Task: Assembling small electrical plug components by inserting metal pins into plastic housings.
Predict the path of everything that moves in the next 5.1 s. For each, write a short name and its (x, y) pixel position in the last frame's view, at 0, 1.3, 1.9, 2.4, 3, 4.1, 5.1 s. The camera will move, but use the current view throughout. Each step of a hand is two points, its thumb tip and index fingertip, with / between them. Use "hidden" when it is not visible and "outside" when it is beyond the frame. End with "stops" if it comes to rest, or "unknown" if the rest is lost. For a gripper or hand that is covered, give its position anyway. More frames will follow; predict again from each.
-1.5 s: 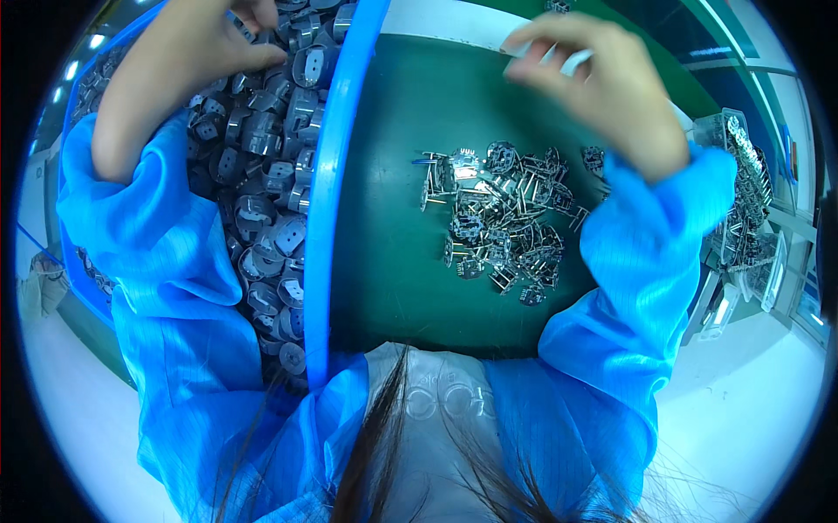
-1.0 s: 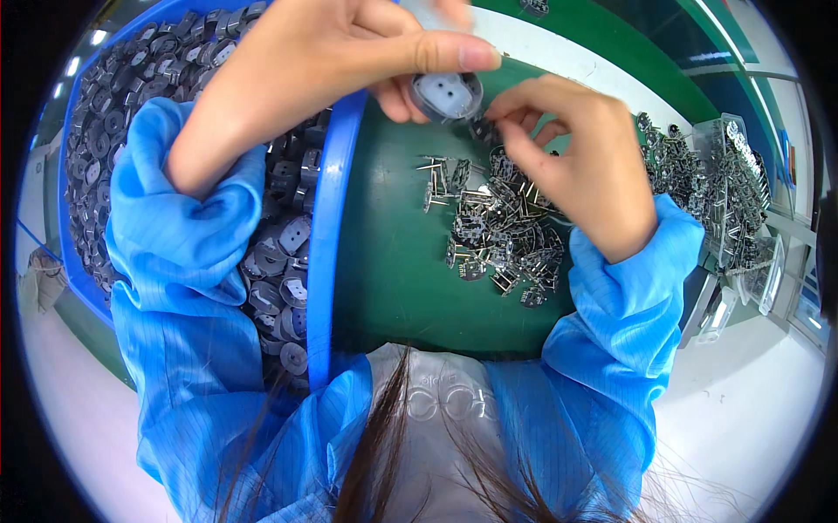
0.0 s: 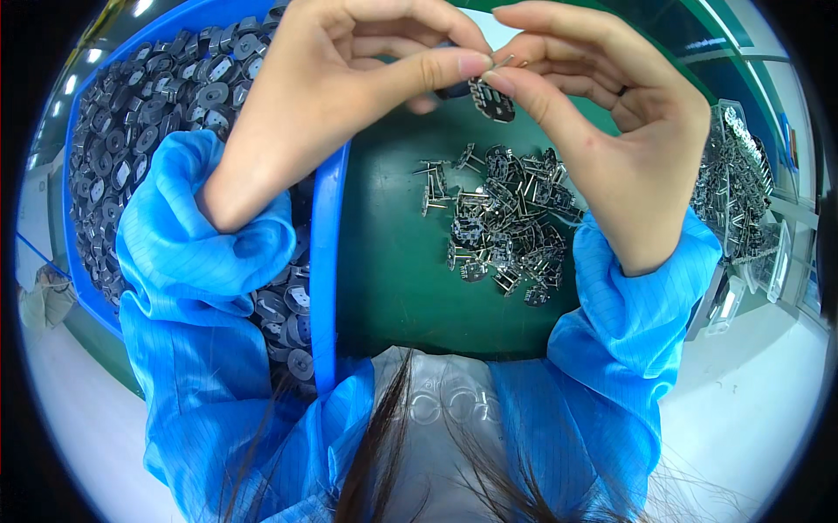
gray plastic plug housing: (457, 86) (478, 58) (439, 37) outside hidden hidden hidden
round circuit board with two metal pins: (492, 97) (476, 78) (439, 47) hidden hidden hidden hidden
gray plastic plug housing: hidden hidden hidden hidden (442, 35) (455, 88) (450, 92)
round circuit board with two metal pins: hidden hidden hidden hidden (485, 104) (469, 95) (463, 94)
left hand: (449, 67)/(456, 45) (434, 72)/(452, 35) (451, 33)/outside (222, 84)/(216, 50) (459, 55)/(481, 25) (458, 135)/(492, 67) (471, 138)/(483, 77)
right hand: (488, 80)/(492, 10) (479, 30)/outside (483, 27)/outside (537, 13)/outside (509, 95)/(494, 84) (505, 92)/(511, 58) (500, 76)/(502, 61)

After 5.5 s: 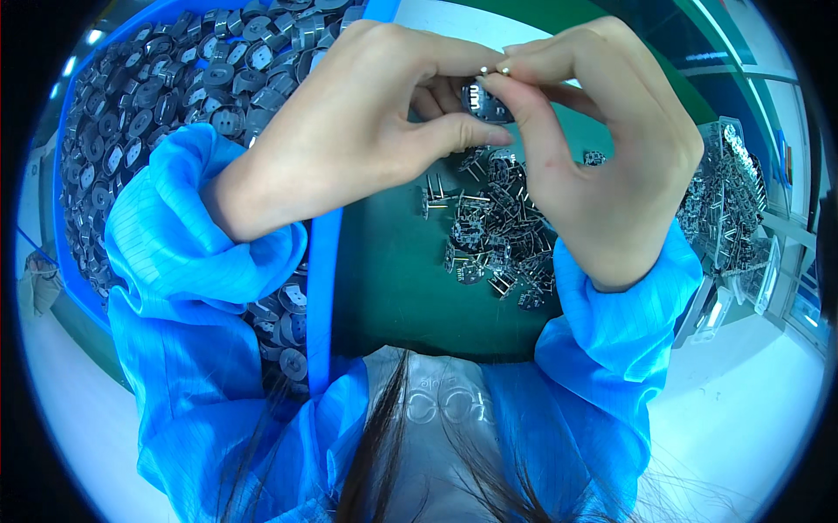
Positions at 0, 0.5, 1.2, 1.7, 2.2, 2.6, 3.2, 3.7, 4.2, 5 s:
gray plastic plug housing: (479, 97) (495, 63) (487, 56) (542, 8) (559, 6) outside hidden hidden hidden hidden
round circuit board with two metal pins: (488, 101) (501, 82) (487, 76) (541, 22) (559, 6) outside hidden hidden hidden hidden
gray plastic plug housing: hidden hidden hidden hidden hidden (319, 56) (467, 94) (470, 104) (484, 95) (487, 73)
round circuit board with two metal pins: hidden (477, 136) (477, 136) (477, 136) (477, 136) (459, 141) (504, 119) (499, 107) (497, 93) (496, 87)
left hand: (478, 137)/(499, 75) (461, 83)/(501, 39) (453, 75)/(504, 34) outside (221, 64)/(205, 53) (320, 52)/(319, 29) (455, 136)/(489, 77) (469, 144)/(507, 68) (471, 132)/(482, 74) (485, 91)/(509, 56)
right hand: (503, 59)/(511, 46) (525, 59)/outside (486, 72)/(460, 9) (556, 5)/outside (579, 15)/(593, 16) (469, 140)/(483, 128) (528, 107)/(529, 67) (533, 94)/(528, 61) (509, 79)/(509, 48) (512, 62)/(494, 30)

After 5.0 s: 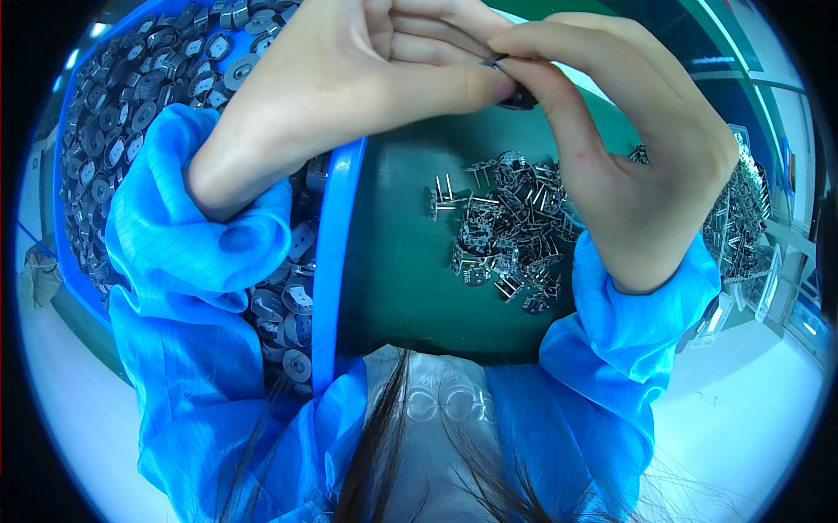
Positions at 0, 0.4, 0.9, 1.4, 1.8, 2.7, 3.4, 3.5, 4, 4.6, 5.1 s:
gray plastic plug housing: (508, 78) (503, 50) (493, 47) (592, 18) (573, 18) (573, 18) (573, 18) (573, 18) hidden hidden hidden
round circuit board with two metal pins: (519, 94) (506, 74) (498, 70) (592, 18) (573, 18) (573, 18) (573, 18) (573, 18) hidden hidden hidden
gray plastic plug housing: hidden hidden hidden hidden hidden (382, 50) (487, 75) (486, 76) (474, 70) (473, 29) (597, 6)
round circuit board with two metal pins: hidden hidden hidden hidden hidden (497, 144) (509, 82) (507, 84) (486, 76) (477, 53) (597, 6)
left hand: (503, 96)/(528, 60) (464, 82)/(496, 20) (472, 75)/(497, 23) (212, 50)/(221, 35) (213, 65)/(221, 53) (390, 94)/(423, 28) (471, 109)/(494, 35) (464, 112)/(484, 42) (450, 94)/(465, 49) (460, 61)/outside (282, 146)/(316, 74)
right hand: (532, 66)/(516, 32) (486, 80)/(480, 8) (509, 62)/outside (592, 18)/(596, 6) (507, 172)/(471, 153) (512, 128)/(475, 106) (515, 69)/(527, 38) (521, 71)/(530, 42) (518, 64)/(524, 40) (475, 53)/outside (593, 7)/outside

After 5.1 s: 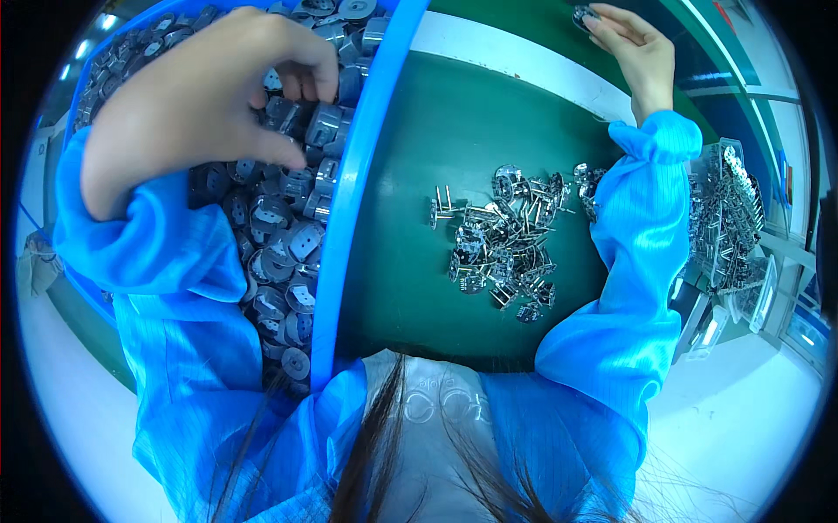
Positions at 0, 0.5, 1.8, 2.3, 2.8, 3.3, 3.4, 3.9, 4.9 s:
gray plastic plug housing: (585, 18) (557, 27) hidden hidden hidden hidden hidden hidden hidden
round circuit board with two metal pins: (585, 18) (557, 27) hidden hidden hidden hidden hidden hidden hidden
gray plastic plug housing: hidden (284, 87) (464, 118) (469, 112) (477, 101) (474, 114) (472, 115) (448, 102) (526, 32)
round circuit board with two metal pins: hidden hidden (491, 133) (487, 114) (498, 122) (491, 119) (488, 121) (452, 125) (527, 36)
left hand: (283, 168)/(314, 99) (261, 112)/(286, 54) (442, 142)/(468, 87) (449, 145)/(469, 83) (449, 130)/(467, 70) (444, 138)/(469, 82) (440, 138)/(465, 83) (440, 126)/(467, 59) (252, 112)/(279, 79)
right hand: (581, 19)/(579, 5) (538, 142)/(535, 123) (502, 110)/(497, 73) (500, 101)/(505, 76) (512, 96)/(513, 73) (509, 100)/(513, 79) (506, 100)/(511, 80) (466, 70)/(464, 13) (539, 61)/(520, 41)

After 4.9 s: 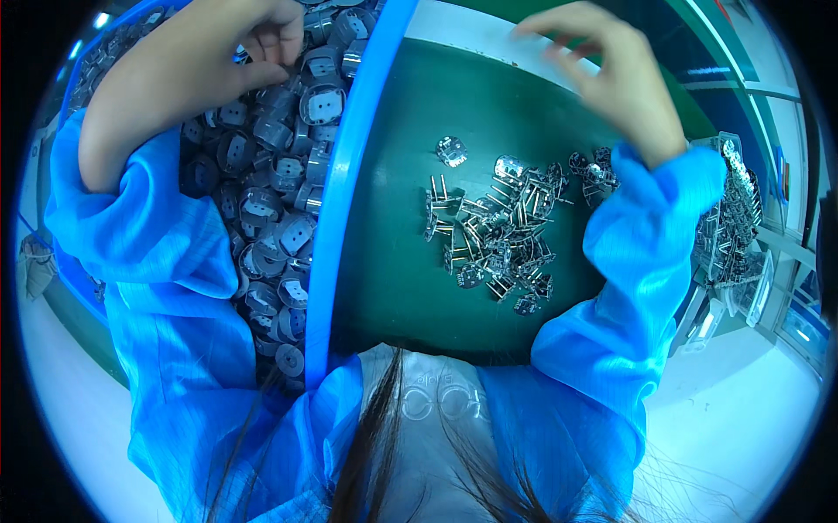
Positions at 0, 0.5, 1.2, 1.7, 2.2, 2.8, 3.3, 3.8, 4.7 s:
gray plastic plug housing: (536, 21) (553, 12) (553, 12) hidden hidden hidden hidden hidden hidden
round circuit board with two metal pins: (537, 25) (553, 12) hidden hidden hidden hidden hidden hidden hidden
gray plastic plug housing: hidden (286, 66) (445, 97) (441, 91) (469, 67) (462, 61) (464, 17) (595, 35) (559, 21)
round circuit board with two metal pins: (452, 152) (461, 153) (489, 122) (462, 106) (488, 75) (469, 81) (464, 35) (595, 35) (559, 21)
gray plastic plug housing: hidden hidden hidden hidden hidden hidden (334, 100) (334, 100) (359, 39)
round circuit board with two metal pins: hidden hidden hidden hidden hidden hidden hidden (511, 171) (501, 138)
left hand: (260, 84)/(289, 53) (245, 79)/(281, 38) (434, 155)/(467, 76) (461, 130)/(416, 72) (478, 99)/(476, 41) (447, 85)/(457, 29) (463, 61)/outside (295, 132)/(321, 78) (327, 69)/(351, 22)
right hand: (547, 53)/(529, 32) (467, 148)/(452, 140) (498, 105)/(492, 52) (479, 91)/(482, 48) (494, 67)/(505, 30) (471, 46)/(459, 7) (473, 39)/outside (599, 35)/(606, 30) (516, 138)/(508, 119)

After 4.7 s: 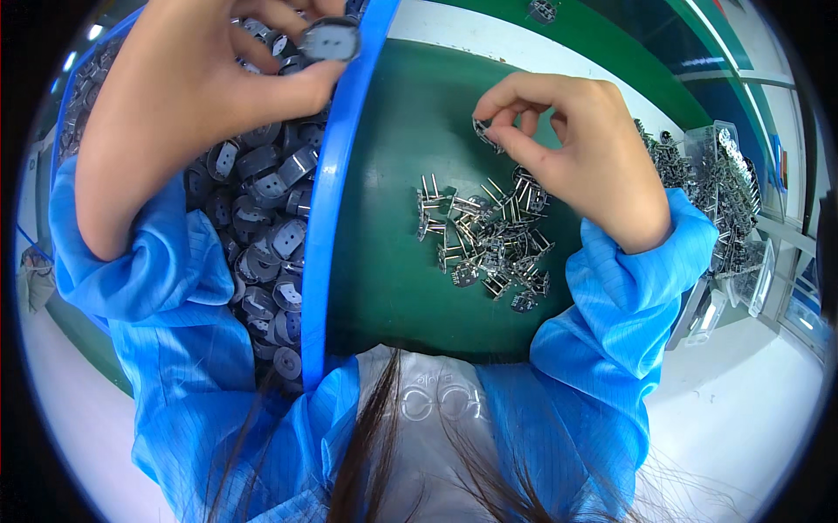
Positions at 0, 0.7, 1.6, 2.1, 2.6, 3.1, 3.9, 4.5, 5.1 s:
gray plastic plug housing: (330, 41) (460, 92) (450, 89) (450, 88) (448, 52) (551, 1) (545, 2) (532, 3) (532, 3)
round circuit board with two metal pins: (487, 133) (489, 56) (469, 97) (465, 95) (458, 75) (551, 1) (545, 2) (532, 3) (532, 3)
gray plastic plug housing: hidden hidden hidden hidden hidden hidden (370, 79) (422, 64) (439, 72)
round circuit board with two metal pins: hidden (450, 155) (450, 155) (450, 155) (450, 155) (450, 155) (465, 148) (545, 92) (486, 82)
left hand: (306, 73)/(327, 24) (440, 128)/(461, 42) (463, 121)/(481, 62) (419, 113)/(445, 66) (426, 94)/(428, 34) (259, 143)/(283, 72) (362, 89)/(343, 72) (403, 96)/(433, 32) (432, 129)/(435, 51)
right hand: (503, 133)/(494, 114) (516, 88)/(503, 56) (493, 79)/(474, 49) (485, 87)/(468, 53) (461, 72)/(447, 29) (555, 9)/outside (462, 143)/(444, 131) (497, 73)/(486, 45) (478, 68)/(480, 44)

